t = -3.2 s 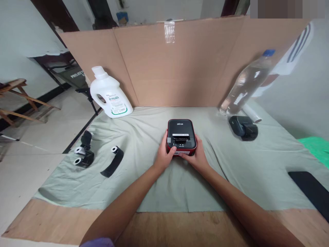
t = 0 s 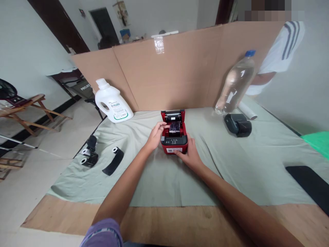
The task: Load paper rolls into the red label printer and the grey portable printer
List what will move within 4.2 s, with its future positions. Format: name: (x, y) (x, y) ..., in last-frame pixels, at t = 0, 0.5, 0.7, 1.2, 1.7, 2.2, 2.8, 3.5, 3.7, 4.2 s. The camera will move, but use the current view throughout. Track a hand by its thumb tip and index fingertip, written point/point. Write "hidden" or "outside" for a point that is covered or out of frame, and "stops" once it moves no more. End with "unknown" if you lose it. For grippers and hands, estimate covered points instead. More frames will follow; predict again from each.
thin black paper roll with wrinkled tail: (175, 128) (175, 133) (175, 133) (122, 126) (97, 155) (99, 155) stops
black paper roll with matte tail: (118, 152) (118, 152) (118, 152) (118, 152) (118, 152) (117, 151) (118, 153) (156, 128) (162, 127) (164, 128)
left hand: (163, 127)/(166, 126) (174, 134)/(177, 136) (173, 135)/(175, 136) (123, 127)/(120, 121) (104, 152)/(101, 149) (119, 149)/(117, 148) (118, 150)/(118, 148) (154, 132)/(154, 124) (160, 130)/(161, 123) (165, 130)/(162, 124)
right hand: (174, 150)/(185, 132) (175, 150)/(185, 132) (175, 150)/(186, 132) (175, 150)/(184, 132) (174, 149)/(183, 132) (174, 150)/(183, 132) (174, 149)/(183, 131) (160, 132)/(158, 132) (165, 130)/(160, 126) (167, 128)/(164, 128)

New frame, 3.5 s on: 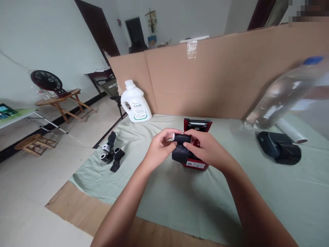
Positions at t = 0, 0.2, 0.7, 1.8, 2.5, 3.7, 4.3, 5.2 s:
black paper roll with matte tail: (181, 139) (187, 137) (187, 138) (193, 141) (196, 145) hidden hidden hidden
left hand: (178, 143)/(179, 134) (184, 141)/(186, 132) (188, 140)/(185, 133) (196, 160)/(193, 147) (195, 160)/(195, 152) (185, 146)/(181, 148) (185, 146)/(180, 147) (182, 143)/(186, 140)
right hand: (185, 143)/(182, 142) (190, 141)/(184, 136) (191, 138)/(187, 138) (199, 142)/(196, 143) (209, 122)/(207, 123) (208, 148)/(206, 137) (207, 147)/(206, 138) (202, 161)/(206, 145)

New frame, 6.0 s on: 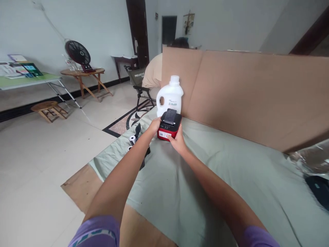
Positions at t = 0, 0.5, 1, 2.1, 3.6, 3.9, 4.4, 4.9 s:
grey portable printer: (320, 191) (320, 191) outside (227, 165) (226, 169) stops
right hand: (166, 133)/(180, 120) (210, 158)/(208, 150) outside (223, 162)/(232, 157) (250, 171)/(242, 162) stops

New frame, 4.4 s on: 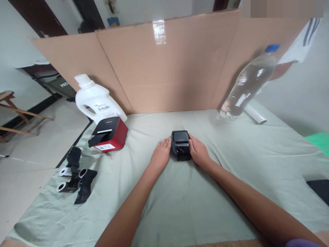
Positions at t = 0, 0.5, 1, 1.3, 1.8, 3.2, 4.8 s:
grey portable printer: (181, 145) (180, 145) (180, 145) (180, 145) (180, 150) (173, 144) (168, 156)
thick glossy black paper roll: (67, 187) (67, 187) (67, 187) (67, 187) (67, 187) (67, 187) (173, 142)
left hand: (164, 149)/(171, 139) (165, 151)/(171, 139) (166, 151)/(171, 139) (167, 151)/(171, 138) (168, 150)/(171, 138) (172, 148)/(171, 137) (171, 148)/(170, 134)
right hand: (189, 140)/(186, 134) (189, 140)/(186, 134) (189, 139)/(186, 133) (189, 139)/(187, 133) (191, 139)/(187, 136) (102, 161)/(102, 156) (176, 143)/(171, 135)

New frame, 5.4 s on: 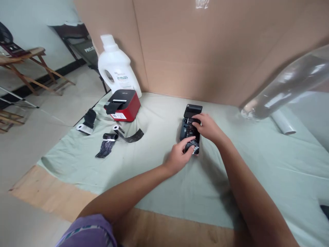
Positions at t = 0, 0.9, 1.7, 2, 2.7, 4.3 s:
grey portable printer: (190, 132) (190, 130) (189, 128) (189, 129) (188, 129) (274, 136)
left hand: (194, 145)/(195, 136) (193, 146)/(198, 145) (190, 144)/(194, 141) (188, 145)/(192, 143) (182, 123)/(179, 117) (243, 133)/(240, 130)
right hand: (194, 121)/(190, 119) (198, 113)/(195, 111) (194, 113)/(191, 109) (194, 118)/(193, 114) (193, 126)/(194, 119) (290, 135)/(296, 127)

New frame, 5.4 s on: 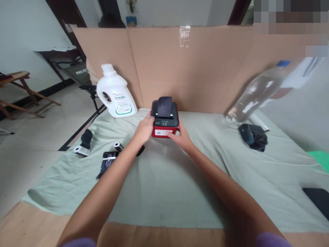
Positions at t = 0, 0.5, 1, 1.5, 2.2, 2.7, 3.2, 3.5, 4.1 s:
red and black label printer: (165, 119) (190, 135) (189, 136) (191, 137) (188, 134) (188, 135) (186, 134) stops
black paper roll with matte tail: hidden hidden hidden hidden (189, 132) (187, 123) (123, 120) (121, 128) (114, 131)
small black paper roll with curled tail: (119, 147) (119, 147) (119, 147) (119, 147) (119, 147) (119, 147) (119, 147) (119, 147) (134, 132)
left hand: (153, 116)/(156, 112) (178, 133)/(181, 126) (177, 136)/(180, 130) (180, 136)/(180, 127) (182, 147)/(186, 140) (182, 147)/(179, 135) unknown
right hand: (166, 132)/(173, 113) (188, 147)/(196, 130) (188, 149)/(197, 131) (194, 148)/(201, 128) (188, 133)/(188, 134) (188, 122)/(186, 121) (121, 120)/(123, 116) (117, 128)/(121, 124) (134, 135)/(131, 132)

